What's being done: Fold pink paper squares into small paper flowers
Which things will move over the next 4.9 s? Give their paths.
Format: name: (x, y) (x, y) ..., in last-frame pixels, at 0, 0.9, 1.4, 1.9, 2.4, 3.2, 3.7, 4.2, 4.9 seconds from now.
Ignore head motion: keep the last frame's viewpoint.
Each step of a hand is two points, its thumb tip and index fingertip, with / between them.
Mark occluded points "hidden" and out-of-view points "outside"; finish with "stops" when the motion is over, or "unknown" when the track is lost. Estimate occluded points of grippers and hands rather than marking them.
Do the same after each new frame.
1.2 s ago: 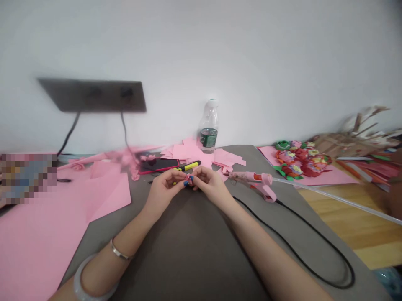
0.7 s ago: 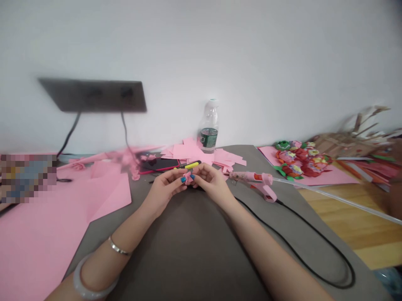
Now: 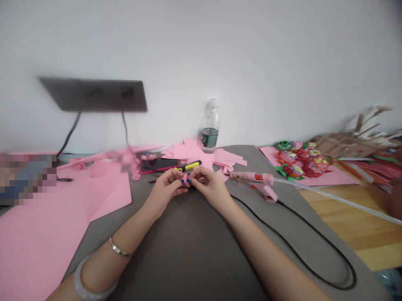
right hand: (190, 179)/(189, 180) (189, 178)/(191, 176) (190, 178)/(190, 177) (190, 176)/(192, 175) (191, 174)/(188, 171) (190, 177)/(193, 173) (190, 178)/(192, 179) (192, 174)/(193, 174) (189, 178)/(192, 174)

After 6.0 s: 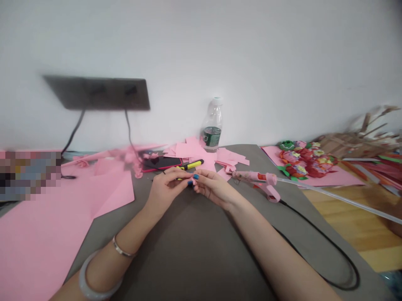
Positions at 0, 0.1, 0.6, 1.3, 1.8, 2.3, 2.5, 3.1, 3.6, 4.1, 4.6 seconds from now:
left hand: (190, 179)/(193, 177) (191, 180)/(193, 176) (195, 185)/(195, 175) (186, 174)/(190, 177) (189, 176)/(189, 185) (190, 178)/(189, 170) (188, 177)/(189, 170) (189, 179)/(194, 173) (187, 179)/(191, 172) (190, 182)/(195, 179) (188, 179)/(191, 176)

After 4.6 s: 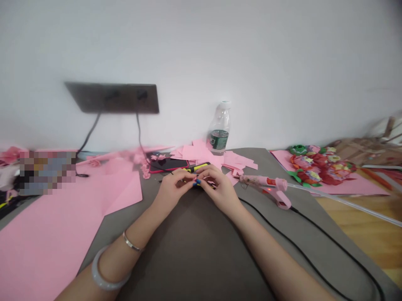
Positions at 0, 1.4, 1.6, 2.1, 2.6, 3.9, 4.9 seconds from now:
right hand: (199, 179)/(198, 182) (200, 180)/(199, 182) (201, 175)/(200, 172) (200, 177)/(200, 178) (199, 178)/(200, 179) (199, 176)/(201, 177) (199, 175)/(197, 173)

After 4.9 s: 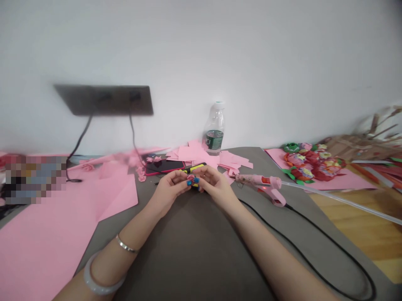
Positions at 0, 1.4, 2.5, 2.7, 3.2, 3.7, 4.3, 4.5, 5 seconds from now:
right hand: (194, 177)/(193, 174) (195, 180)/(194, 180) (195, 178)/(197, 178) (195, 177)/(196, 180) (196, 177)/(198, 179) (197, 177)/(199, 179) (194, 178)/(196, 179) (195, 178)/(197, 180) (194, 177)/(197, 183)

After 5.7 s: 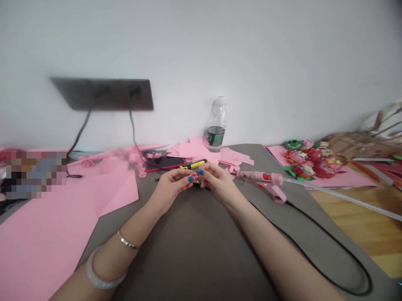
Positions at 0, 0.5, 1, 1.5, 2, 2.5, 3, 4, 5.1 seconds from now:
small pink paper flower: (195, 176) (194, 176) (187, 170) (193, 174) (194, 177) (193, 180) (193, 181) (190, 173) (184, 169)
left hand: (195, 177)/(193, 173) (193, 173)/(195, 173) (187, 170)/(189, 167) (193, 176)/(190, 173) (194, 179)/(192, 173) (195, 178)/(195, 178) (194, 180)/(195, 179) (187, 174)/(190, 169) (182, 168)/(183, 165)
right hand: (199, 171)/(200, 174) (198, 173)/(199, 173) (207, 163)/(202, 169) (198, 174)/(200, 174) (197, 176)/(198, 177) (197, 180)/(196, 185) (198, 181)/(197, 187) (205, 169)/(204, 167) (198, 177)/(193, 177)

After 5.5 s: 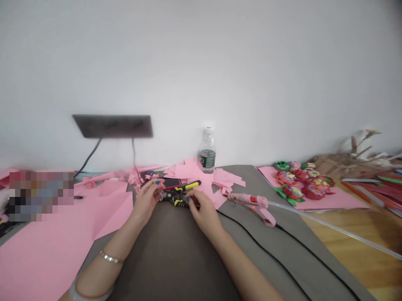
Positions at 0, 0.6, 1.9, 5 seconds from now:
small pink paper flower: (161, 185) hidden (154, 191) (154, 191)
pink paper square: (113, 187) (113, 187) hidden (175, 214)
left hand: (163, 183)/(163, 181) (162, 188)/(164, 193) unknown
right hand: (191, 201)/(186, 200) (193, 201)/(189, 200) (192, 198)/(190, 198) outside

